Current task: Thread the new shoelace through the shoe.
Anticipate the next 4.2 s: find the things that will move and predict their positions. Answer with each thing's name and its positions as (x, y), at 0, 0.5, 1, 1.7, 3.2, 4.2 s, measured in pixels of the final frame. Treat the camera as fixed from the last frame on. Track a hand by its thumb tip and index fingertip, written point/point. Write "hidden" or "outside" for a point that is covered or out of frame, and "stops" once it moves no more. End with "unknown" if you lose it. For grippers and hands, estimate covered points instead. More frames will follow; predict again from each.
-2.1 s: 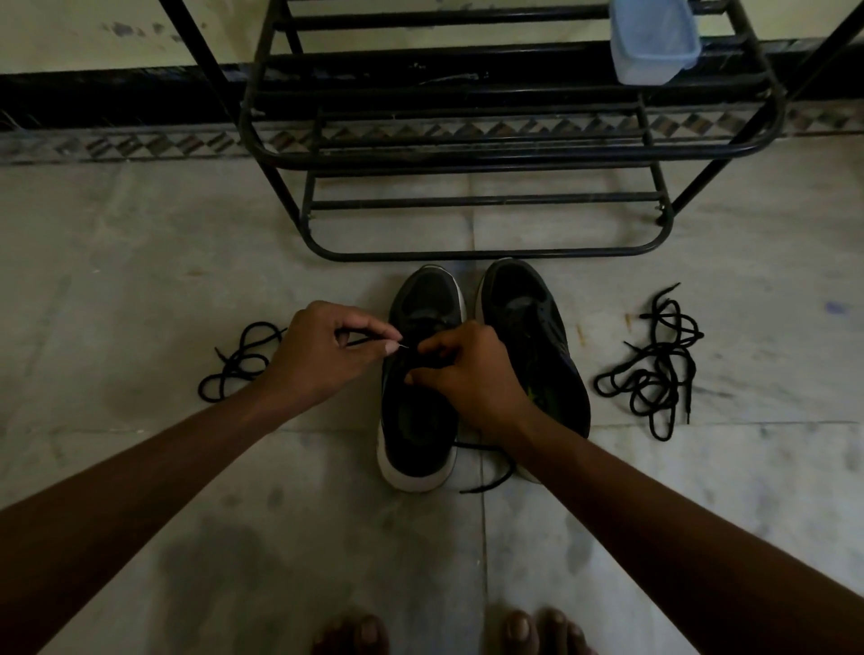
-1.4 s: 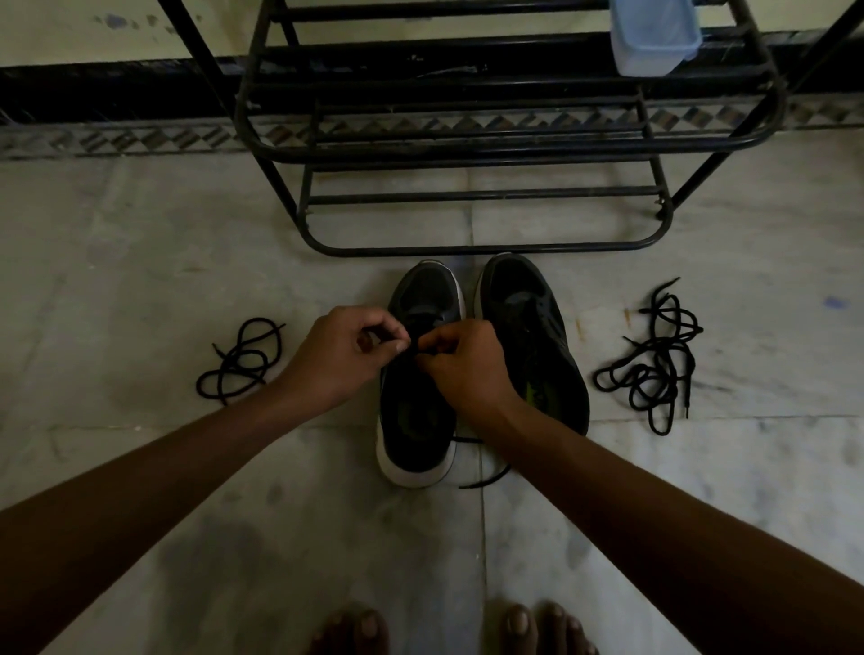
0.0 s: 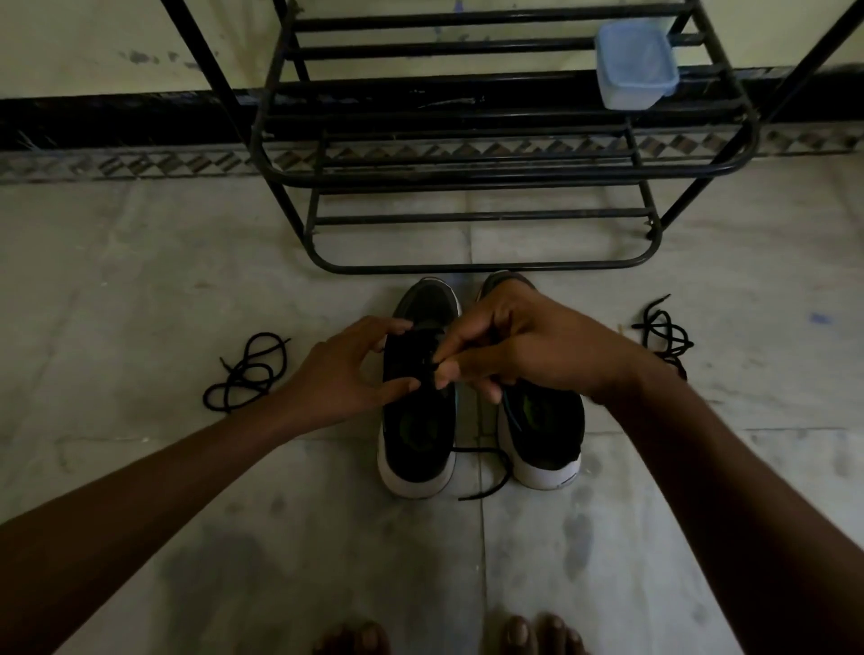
black shoelace: (432, 365) (396, 434) (383, 439) (429, 337) (436, 347) (433, 357)
left hand: (417, 386)/(414, 327) (376, 466)/(378, 461) (358, 514)/(387, 498) (400, 294)/(411, 303) (426, 378)/(433, 358) (424, 378)/(431, 361)
right hand: (446, 364)/(440, 376) (444, 394)/(450, 400) (425, 419)/(433, 399) (477, 312)/(479, 339) (454, 356)/(453, 325) (446, 354)/(449, 329)

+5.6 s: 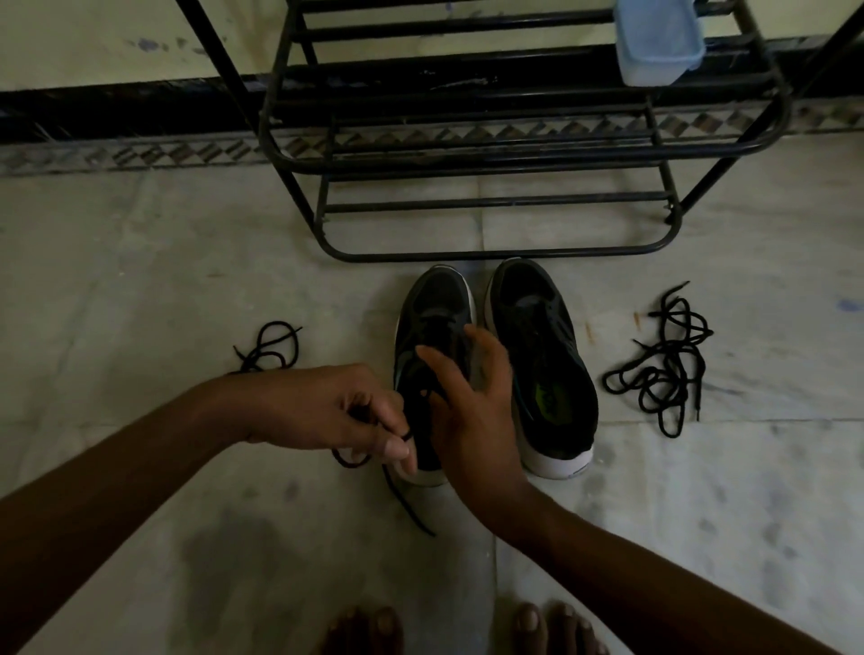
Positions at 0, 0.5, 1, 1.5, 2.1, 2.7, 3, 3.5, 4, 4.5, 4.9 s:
black shoelace: (408, 405) (417, 406) (411, 368) (420, 346) (434, 326) (451, 341) (449, 343) stops
left hand: (405, 448)/(418, 462) (414, 406)/(386, 392) (391, 352)/(399, 352) (392, 343)/(402, 339) (419, 277)/(428, 273) (438, 384)/(431, 367) (438, 371)/(442, 357) stops
right hand: (436, 400)/(426, 351) (444, 417)/(422, 399) (447, 375)/(446, 350) (474, 311)/(462, 306) (435, 353)/(427, 359) (473, 343)/(475, 337) (463, 351)/(469, 337) (458, 350)/(476, 336) (459, 347)/(479, 340) (463, 354)/(469, 340) (461, 364)/(463, 334)

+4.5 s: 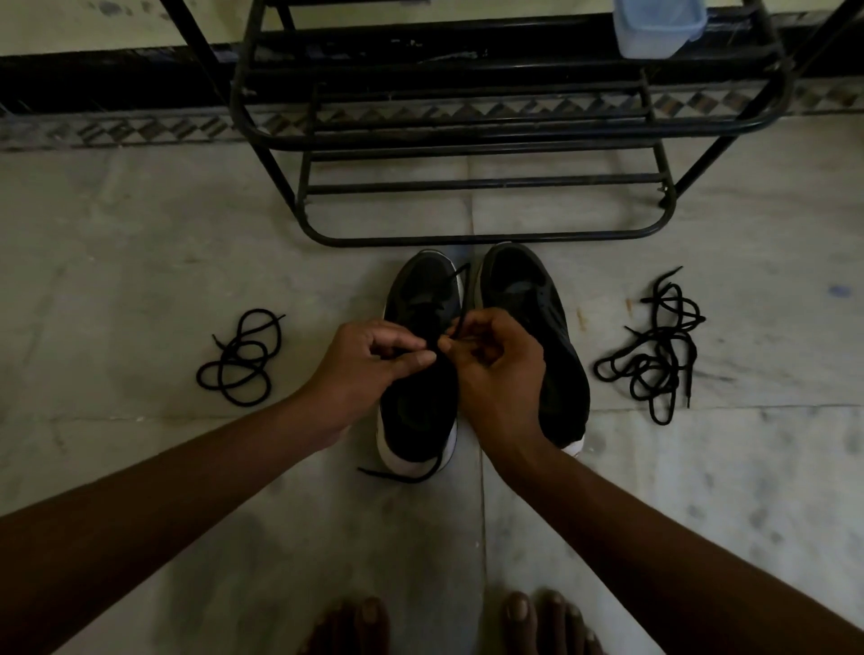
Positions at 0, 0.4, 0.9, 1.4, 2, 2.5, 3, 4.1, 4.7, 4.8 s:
black shoelace: (435, 332) (434, 336) (422, 341) (424, 351) (386, 361) (407, 387) (433, 396) (453, 383) (441, 378) (436, 372)
left hand: (430, 358)/(427, 345) (428, 357)/(427, 347) (422, 360)/(429, 348) (427, 359)/(427, 350) (338, 294)/(342, 303) (404, 392)/(412, 416) (425, 421)/(444, 410) (445, 456)/(452, 393) (437, 397)/(426, 400) (423, 370)/(413, 359)
right hand: (451, 343)/(458, 328) (450, 353)/(451, 322) (446, 343)/(449, 290) (441, 355)/(446, 330) (448, 372)/(452, 327) (440, 378)/(442, 320) (451, 364)/(423, 363) (480, 371)/(459, 362) (464, 345)/(445, 335) (462, 337)/(444, 314)

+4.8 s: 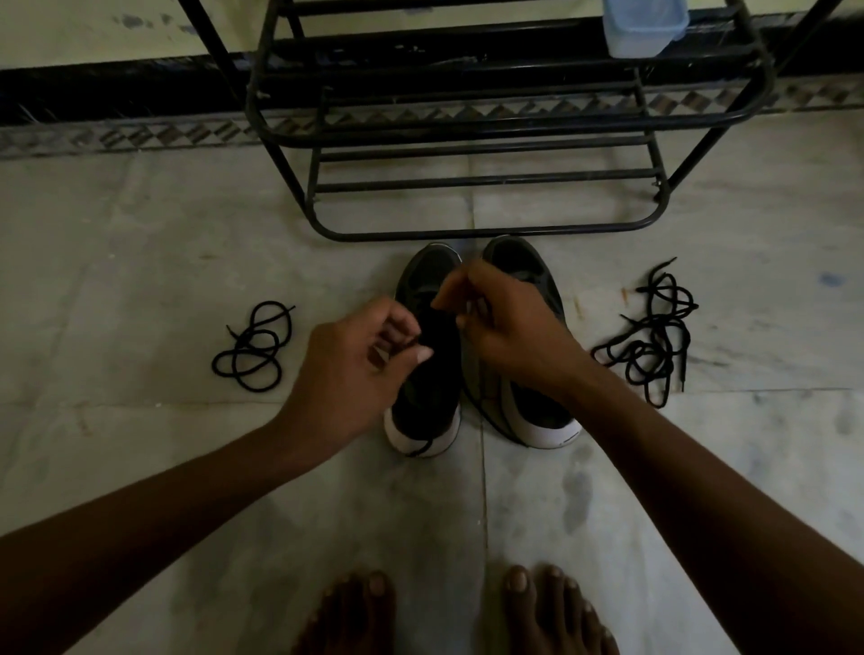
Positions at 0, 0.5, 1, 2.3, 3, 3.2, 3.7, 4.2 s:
black shoelace: (437, 351) (404, 304) (397, 290) (416, 323) (413, 325) (411, 325) (444, 335) (439, 357)
left hand: (425, 349)/(416, 338) (346, 325)/(356, 316) (348, 327)/(342, 342) (415, 325)/(410, 319) (410, 341)/(411, 319) (408, 341)/(411, 321) (408, 341)/(409, 320) (409, 343)/(406, 315)
right hand: (462, 319)/(444, 297) (447, 306)/(426, 283) (437, 316)/(426, 255) (421, 344)/(426, 341) (418, 337)/(419, 332) (433, 330)/(427, 332) (480, 314)/(472, 316) (442, 367)/(437, 376)

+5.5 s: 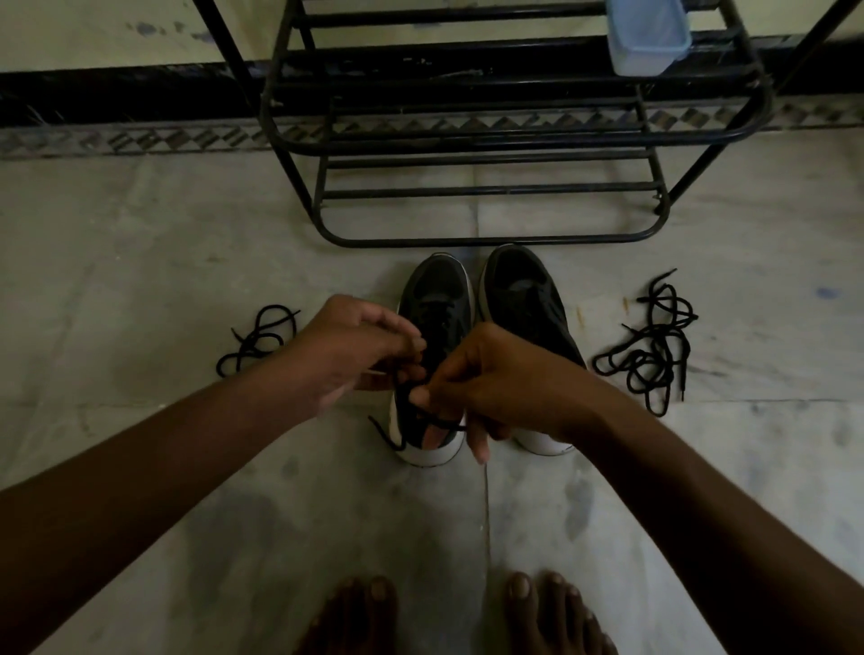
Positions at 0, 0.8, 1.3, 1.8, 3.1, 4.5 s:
black shoelace: (419, 392) (412, 345) (443, 322) (437, 321) (433, 337) (426, 327)
left hand: (422, 345)/(420, 338) (380, 318)/(383, 328) (439, 347)/(445, 349) (432, 338)/(416, 325) (397, 352)/(397, 351) (399, 301)/(412, 317)
right hand: (422, 391)/(429, 414) (424, 370)/(418, 370) (469, 297)/(462, 300) (466, 306)/(456, 310) (475, 340)/(471, 342) (456, 315)/(443, 325)

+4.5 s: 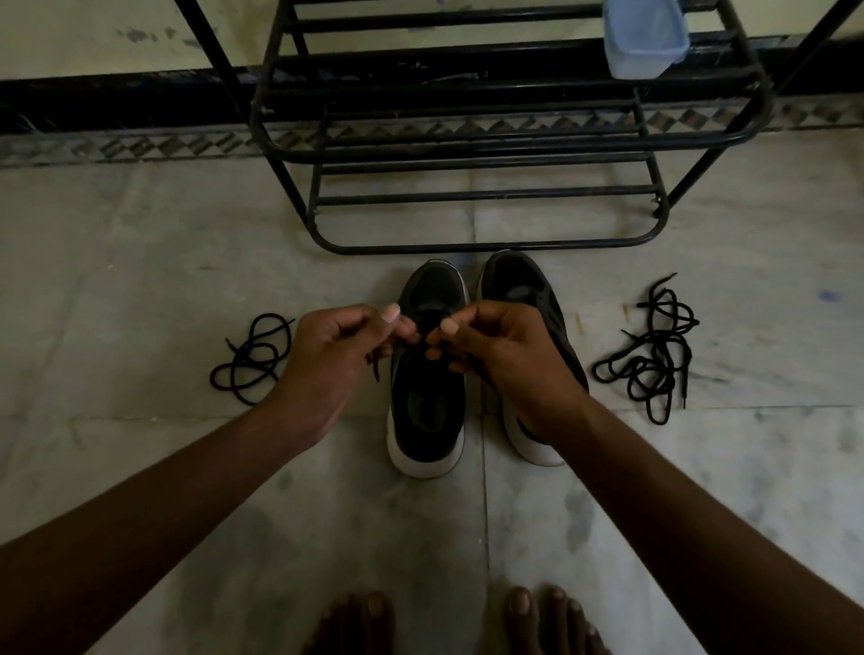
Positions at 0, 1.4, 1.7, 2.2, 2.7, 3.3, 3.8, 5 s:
black shoelace: (421, 338) (431, 335) (433, 343) (428, 350) (437, 329) (435, 332) (427, 331) (419, 342)
left hand: (393, 312)/(407, 328) (398, 337)/(398, 330) (395, 354)/(406, 347) (403, 319)/(404, 323) (434, 309)/(429, 324) (434, 348)/(418, 337) (419, 329)/(416, 306) (360, 350)/(367, 343)
right hand: (452, 325)/(439, 336) (471, 333)/(471, 327) (480, 336)/(466, 334) (453, 375)/(436, 367) (458, 324)/(450, 321) (451, 334)/(443, 321) (444, 331)/(440, 322) (444, 339)/(444, 317)

